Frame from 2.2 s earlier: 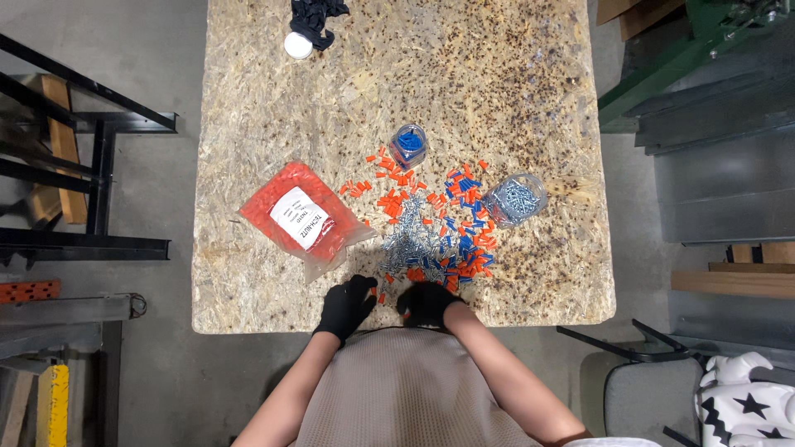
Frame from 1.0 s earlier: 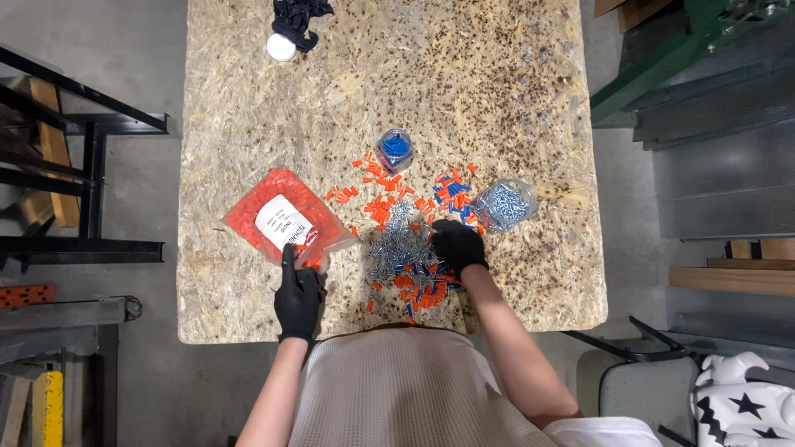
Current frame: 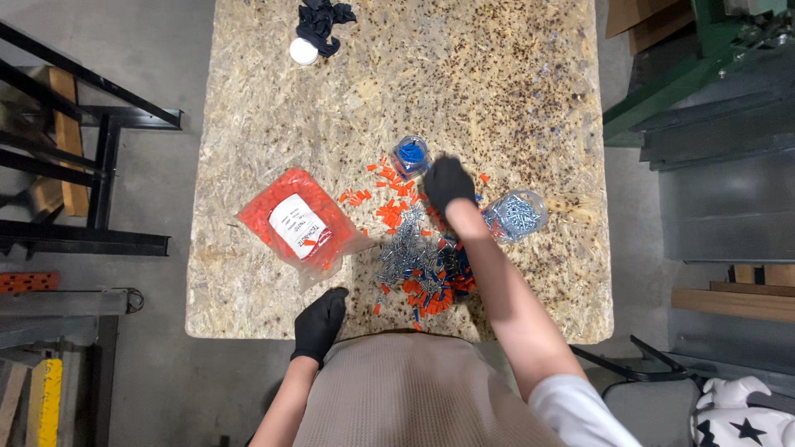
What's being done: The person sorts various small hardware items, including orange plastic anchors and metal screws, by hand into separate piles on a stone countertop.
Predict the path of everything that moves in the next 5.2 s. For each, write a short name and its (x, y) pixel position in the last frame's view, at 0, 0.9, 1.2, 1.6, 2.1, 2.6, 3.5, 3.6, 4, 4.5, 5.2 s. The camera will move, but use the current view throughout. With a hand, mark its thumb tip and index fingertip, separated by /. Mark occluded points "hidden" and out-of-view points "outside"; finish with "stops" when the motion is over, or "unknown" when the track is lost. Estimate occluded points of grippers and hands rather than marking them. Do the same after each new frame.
orange plastic anchor: (307, 242) (327, 260) (334, 267) (326, 258) (325, 261) hidden hidden hidden hidden hidden hidden
orange plastic anchor: hidden hidden hidden hidden hidden hidden (380, 312) (380, 312) (380, 312) (382, 309) (383, 292)
left hand: (339, 301)/(343, 289) (322, 250)/(320, 239) (337, 270)/(330, 259) (320, 265)/(314, 258) (326, 271)/(320, 260) (314, 269)/(310, 257) (353, 293)/(353, 286) (360, 295)/(356, 287) (373, 314)/(372, 288) (384, 314)/(386, 301) (381, 300)/(376, 292)
right hand: (421, 180)/(430, 183) (466, 233)/(461, 232) (473, 251)/(470, 248) (472, 253)/(471, 252) (466, 257)/(463, 252) (426, 260)/(428, 247) (494, 226)/(493, 220) (513, 220)/(514, 214) (490, 228)/(492, 228) (410, 331)/(411, 305) (420, 313)/(416, 297)

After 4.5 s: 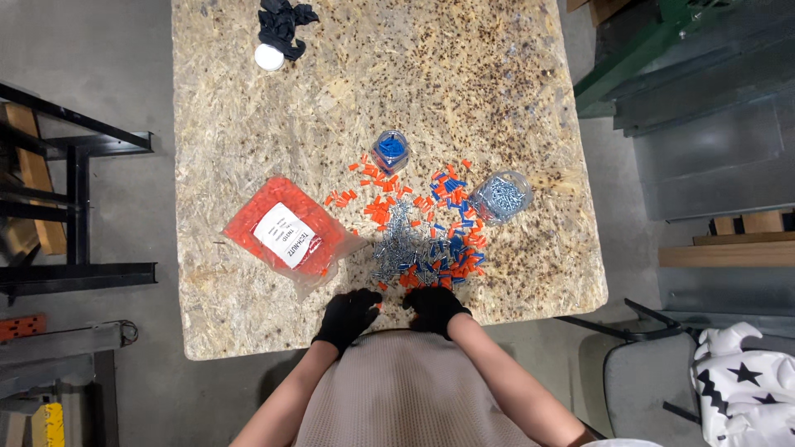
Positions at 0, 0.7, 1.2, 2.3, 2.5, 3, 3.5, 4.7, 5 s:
orange plastic anchor: (378, 305) (377, 288) (315, 264) hidden hidden hidden hidden hidden hidden
left hand: (380, 310)/(380, 297) (376, 296)/(369, 289) (318, 268)/(310, 269) (368, 298)/(367, 289) (366, 306)/(369, 296) stops
right hand: (408, 324)/(406, 298) (416, 304)/(410, 289) (411, 304)/(412, 289) (424, 269)/(422, 258) (425, 267)/(426, 257) (416, 270)/(421, 258) (414, 270)/(416, 257) (426, 243)/(432, 245) (431, 240)/(439, 243)

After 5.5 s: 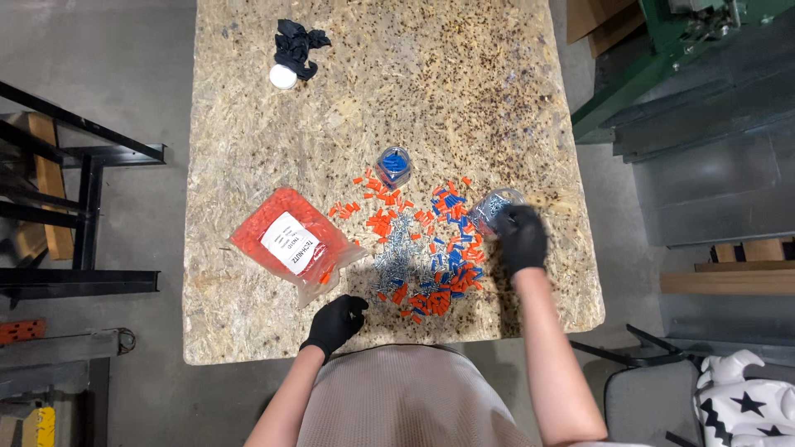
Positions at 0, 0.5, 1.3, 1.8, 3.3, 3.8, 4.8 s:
left hand: (364, 318)/(364, 308) (355, 304)/(351, 292) (308, 278)/(299, 271) (318, 289)/(312, 282) (323, 286)/(317, 281) (326, 282)/(317, 282) (310, 275)/(302, 269)
right hand: (492, 217)/(501, 212) (403, 292)/(401, 280) (313, 266)/(312, 266) (396, 251)/(393, 245) (411, 176)/(419, 183) (422, 255)/(426, 259) (412, 270)/(413, 262)

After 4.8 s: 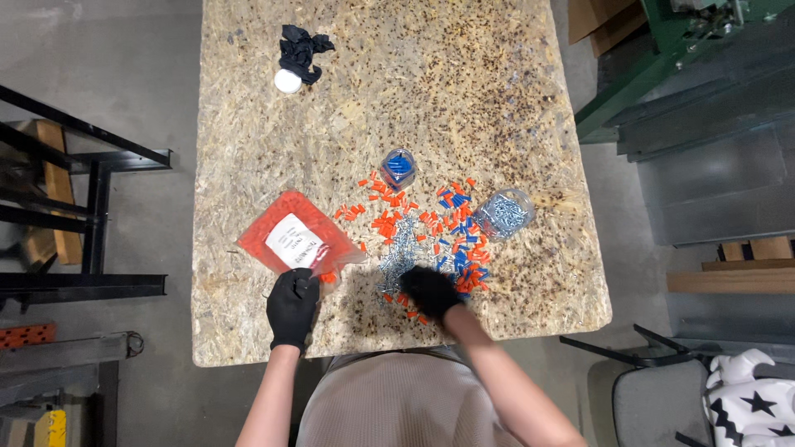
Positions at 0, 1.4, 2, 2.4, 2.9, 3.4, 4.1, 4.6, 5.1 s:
left hand: (317, 279)/(309, 272) (321, 280)/(314, 280) (325, 290)/(320, 288) (334, 300)/(330, 293) (330, 307)/(335, 302) (337, 312)/(340, 306) stops
right hand: (418, 273)/(419, 264) (342, 266)/(349, 265) (422, 267)/(422, 262) (406, 291)/(411, 289) (411, 247)/(414, 232) (424, 191)/(421, 191) (370, 205)/(367, 194) (363, 186)/(357, 173) (385, 164)/(378, 160)

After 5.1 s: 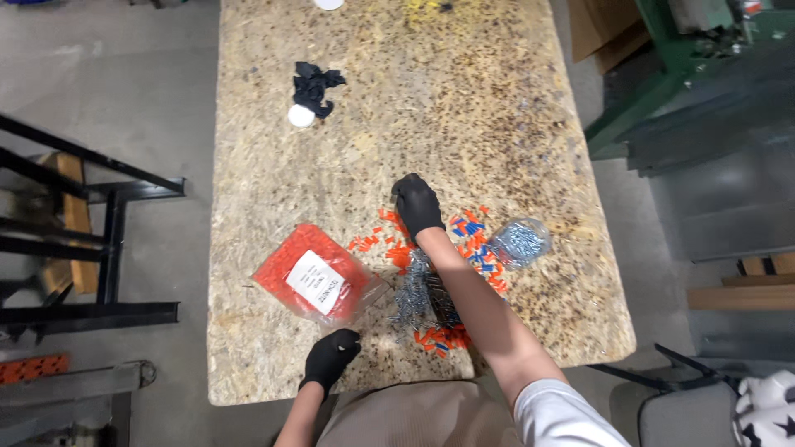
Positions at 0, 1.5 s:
right hand: (402, 196)/(394, 193) (544, 242)/(542, 234)

